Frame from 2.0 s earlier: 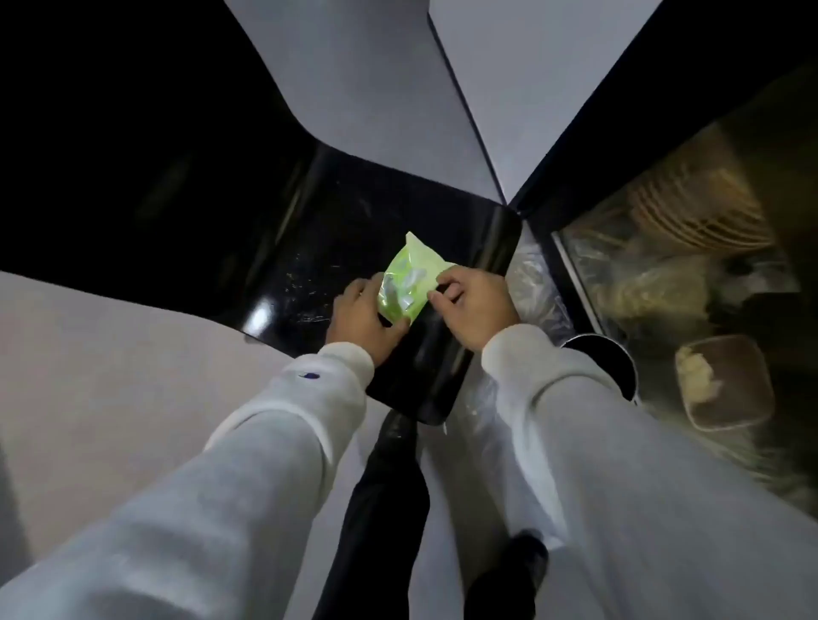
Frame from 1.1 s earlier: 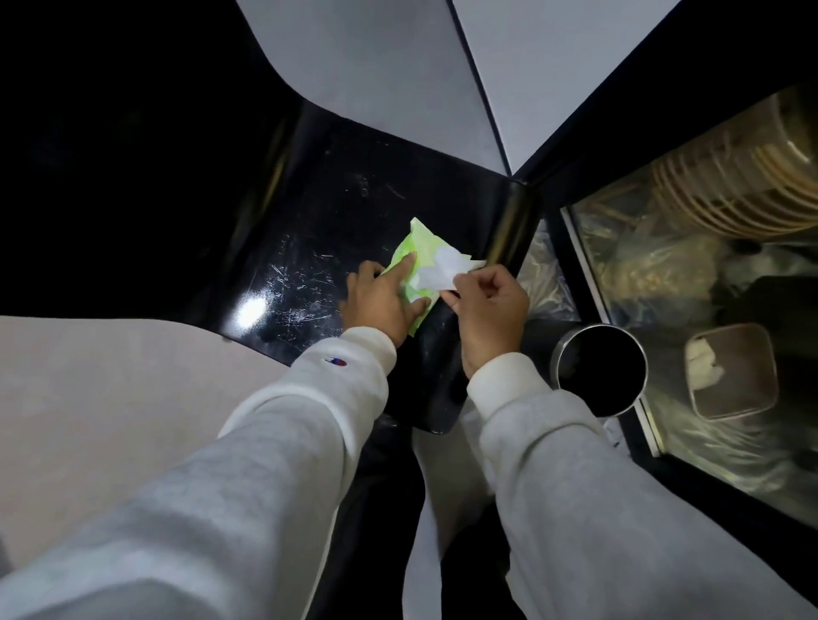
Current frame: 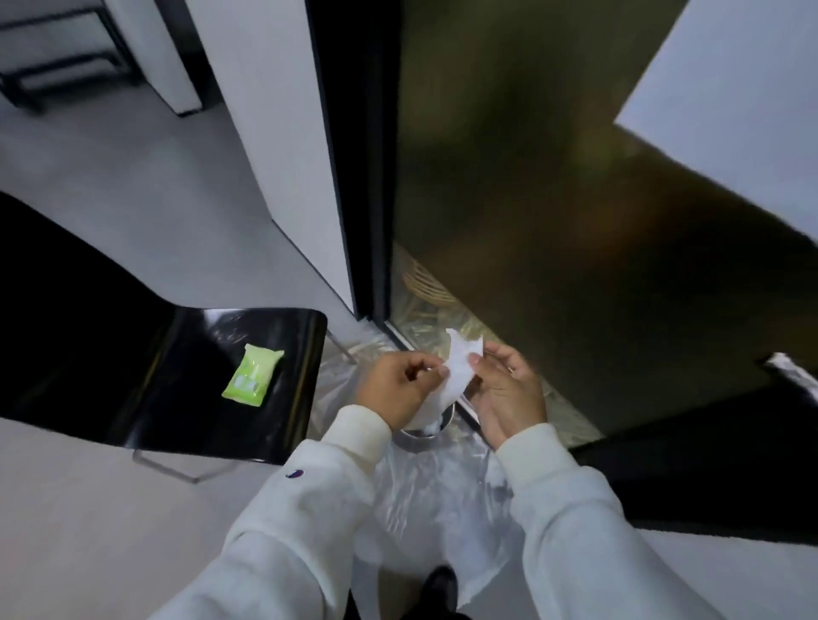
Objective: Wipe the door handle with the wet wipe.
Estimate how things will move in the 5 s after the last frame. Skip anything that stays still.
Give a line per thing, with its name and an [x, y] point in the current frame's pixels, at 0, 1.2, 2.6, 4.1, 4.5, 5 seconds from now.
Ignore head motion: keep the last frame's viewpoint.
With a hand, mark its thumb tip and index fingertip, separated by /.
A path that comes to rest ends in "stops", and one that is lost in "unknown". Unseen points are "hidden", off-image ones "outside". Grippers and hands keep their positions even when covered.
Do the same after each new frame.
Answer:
white wet wipe: [452, 371] [627, 363] [764, 378] [748, 384] [736, 379] [759, 378]
left hand: [445, 371]/[446, 376] [605, 358]/[633, 344] [740, 316]/[795, 352] [788, 348]/[772, 359] [786, 354]/[768, 360] [776, 380]/[785, 359]
right hand: [465, 364]/[474, 347] [639, 376]/[649, 365] outside outside outside outside

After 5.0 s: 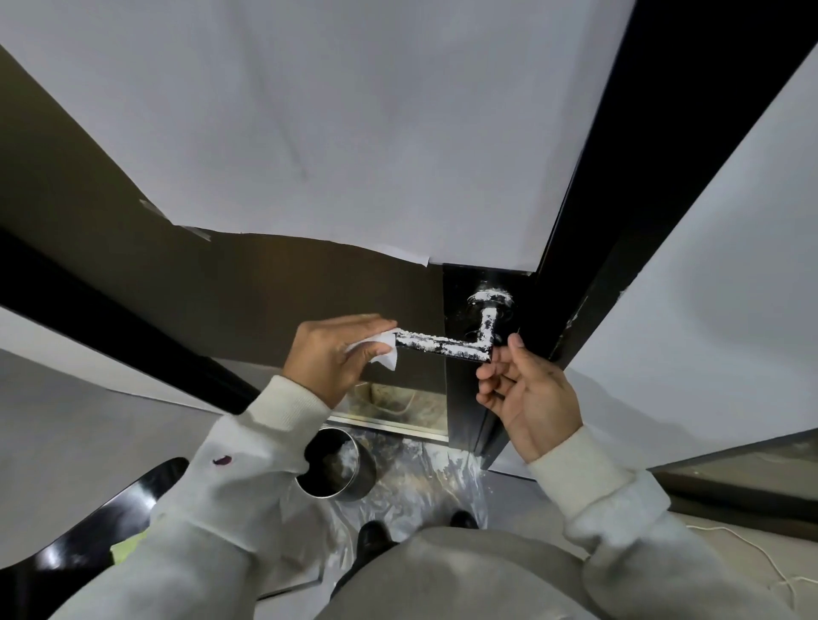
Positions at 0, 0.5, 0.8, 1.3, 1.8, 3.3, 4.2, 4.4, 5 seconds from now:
white wet wipe: [381, 348] [367, 347] [379, 348] [397, 340] [382, 355] [370, 365] [392, 328] [403, 344] [400, 350]
left hand: [390, 343]/[390, 321] [399, 311]/[393, 316] [394, 322]/[400, 320] [414, 319]/[415, 323] [411, 320]/[406, 335] [364, 337]/[372, 335] [382, 315]/[389, 300] [396, 330]/[411, 322] [411, 325]/[421, 328]
right hand: [508, 334]/[488, 357] [511, 337]/[488, 357] [513, 339]/[488, 360] [510, 337]/[488, 359] [511, 338]/[488, 361] [513, 343]/[490, 358] stops

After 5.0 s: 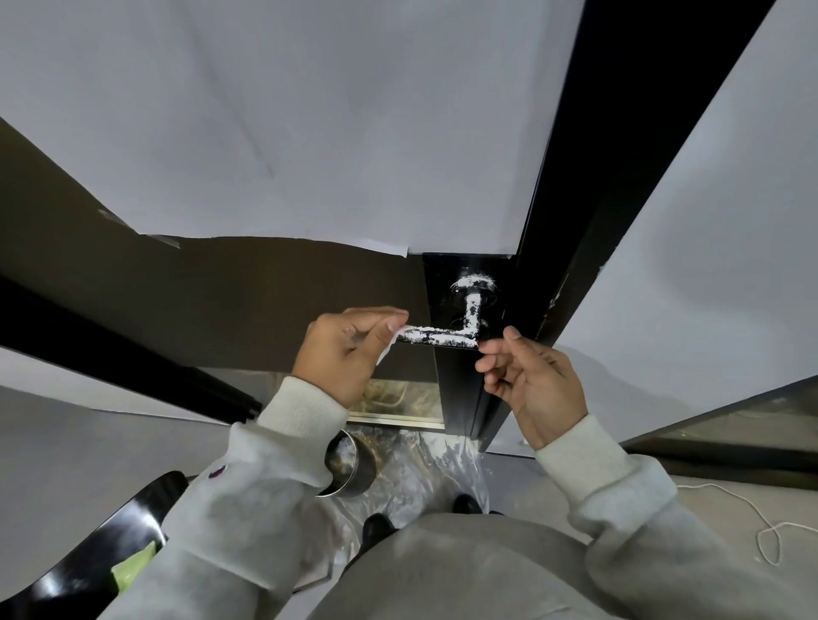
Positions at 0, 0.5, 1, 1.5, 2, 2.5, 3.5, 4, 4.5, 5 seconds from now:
white wet wipe: [389, 344] [405, 333] [373, 355] [385, 347] [385, 338] [377, 368] [375, 331] [377, 342] [421, 336] [396, 350]
left hand: [397, 318]/[407, 319] [415, 313]/[416, 321] [403, 316]/[401, 324] [406, 337]/[410, 322] [401, 339]/[401, 323] [355, 342]/[377, 339] [379, 349]/[385, 327] [391, 316]/[392, 315] [421, 330]/[424, 316] [423, 326]/[422, 330]
right hand: [505, 328]/[480, 348] [502, 329]/[477, 350] [500, 328]/[477, 350] [502, 331]/[478, 351] [505, 334]/[481, 354] [512, 334]/[485, 355] [484, 326]/[468, 351] [482, 324]/[467, 348] [492, 326]/[476, 349] [493, 327]/[474, 351]

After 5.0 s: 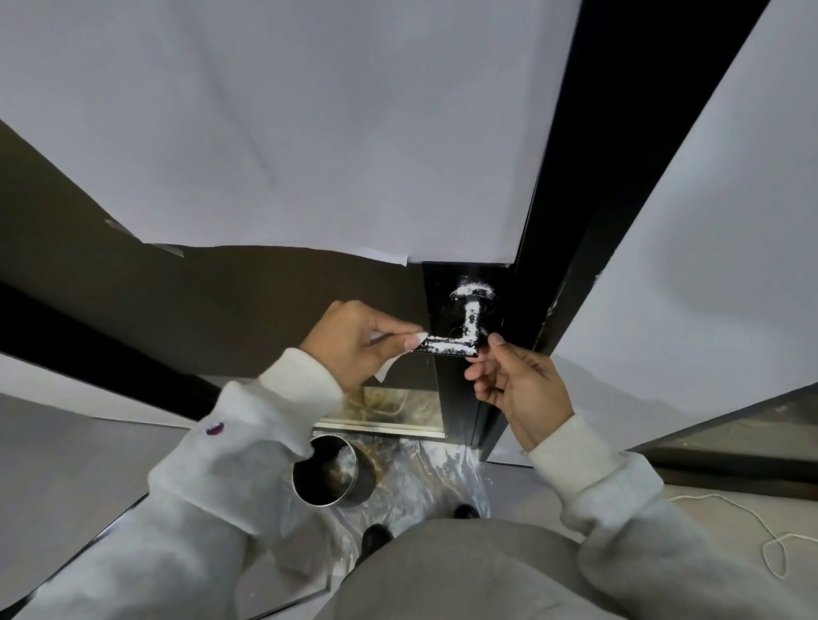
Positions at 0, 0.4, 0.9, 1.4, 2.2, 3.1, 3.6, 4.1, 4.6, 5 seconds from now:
white wet wipe: [394, 358] [414, 347] [377, 358] [377, 352] [393, 374] [400, 420] [373, 369] [371, 406] [481, 410] [492, 346]
left hand: [420, 334]/[419, 338] [406, 341]/[406, 326] [413, 340]/[416, 346] [376, 328]/[379, 322] [370, 357]/[381, 353] [381, 385]/[388, 386] [347, 342]/[349, 330] [363, 374]/[363, 372] [381, 315]/[395, 307] [396, 317]/[416, 320]
right hand: [490, 335]/[471, 359] [483, 334]/[464, 360] [483, 338]/[457, 363] [514, 329]/[477, 352] [466, 371]/[449, 390] [409, 402]/[402, 397] [405, 418]/[394, 421] [371, 393]/[378, 379] [480, 372]/[490, 380] [492, 355]/[480, 330]

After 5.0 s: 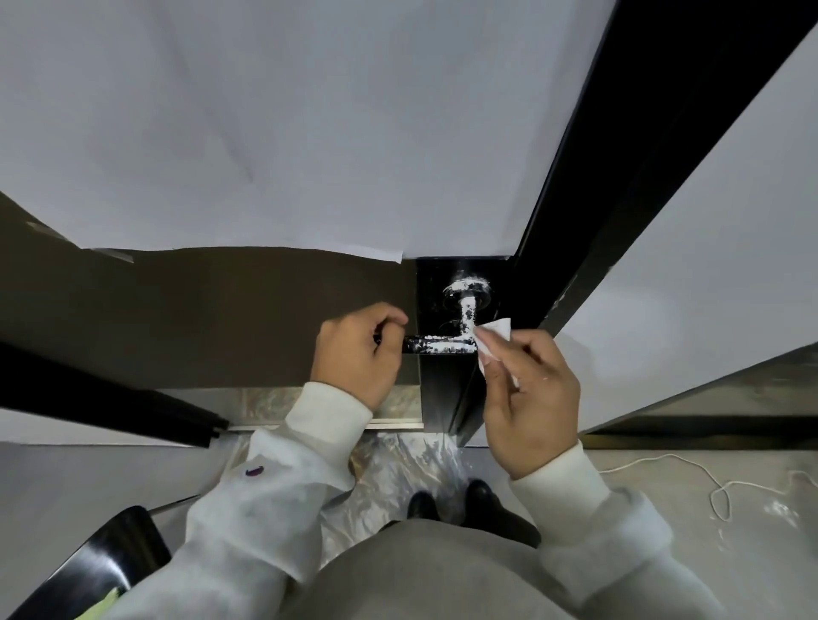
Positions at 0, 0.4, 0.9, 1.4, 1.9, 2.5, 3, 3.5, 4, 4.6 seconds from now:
white wet wipe: [495, 343] [459, 348] [428, 348] [409, 358] [445, 365] [417, 332] [407, 340] [413, 343] [418, 411] [390, 365]
left hand: [391, 319]/[411, 320] [388, 318]/[410, 320] [381, 322]/[408, 318] [363, 325]/[397, 303] [362, 325]/[399, 310] [361, 324]/[390, 295] [363, 324]/[389, 291] [365, 323]/[391, 290] [365, 324]/[392, 291] [366, 324]/[387, 284]
right hand: [496, 352]/[482, 327] [472, 352]/[459, 337] [449, 360]/[434, 337] [429, 365]/[417, 341] [461, 373]/[446, 361] [405, 355]/[414, 333] [429, 377]/[440, 335] [439, 367]/[442, 344] [441, 389]/[431, 380] [385, 361]/[382, 327]

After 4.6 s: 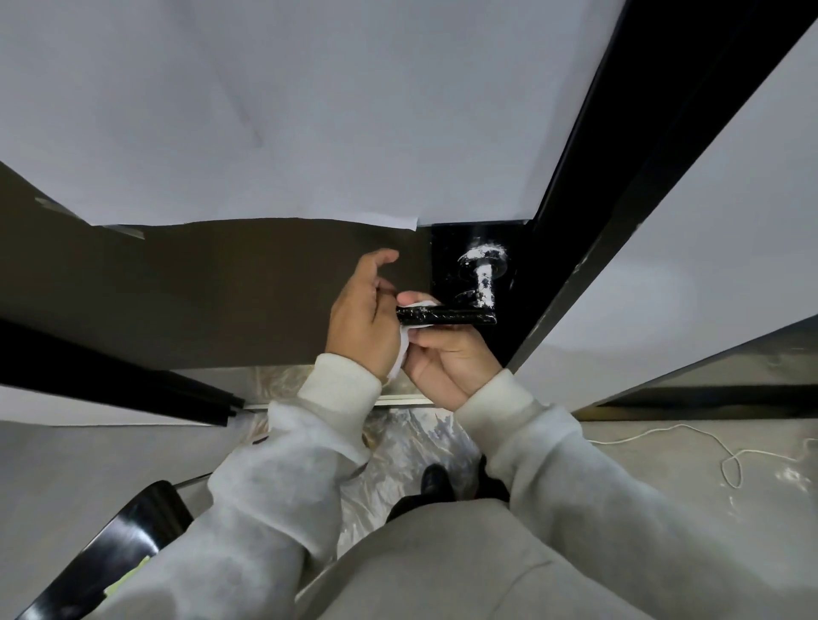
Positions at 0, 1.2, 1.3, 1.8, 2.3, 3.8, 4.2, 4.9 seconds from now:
white wet wipe: [405, 335] [470, 307] [469, 308] [467, 333] [469, 330] [465, 333] [467, 323] [479, 333]
left hand: [380, 296]/[399, 254] [375, 300]/[408, 270] stops
right hand: [400, 332]/[397, 297] [476, 326]/[477, 288] [478, 330]/[475, 290] [475, 295]/[478, 302] [457, 297]/[464, 298] [474, 293]/[475, 324] [478, 288]/[465, 294] [491, 296]/[509, 304]

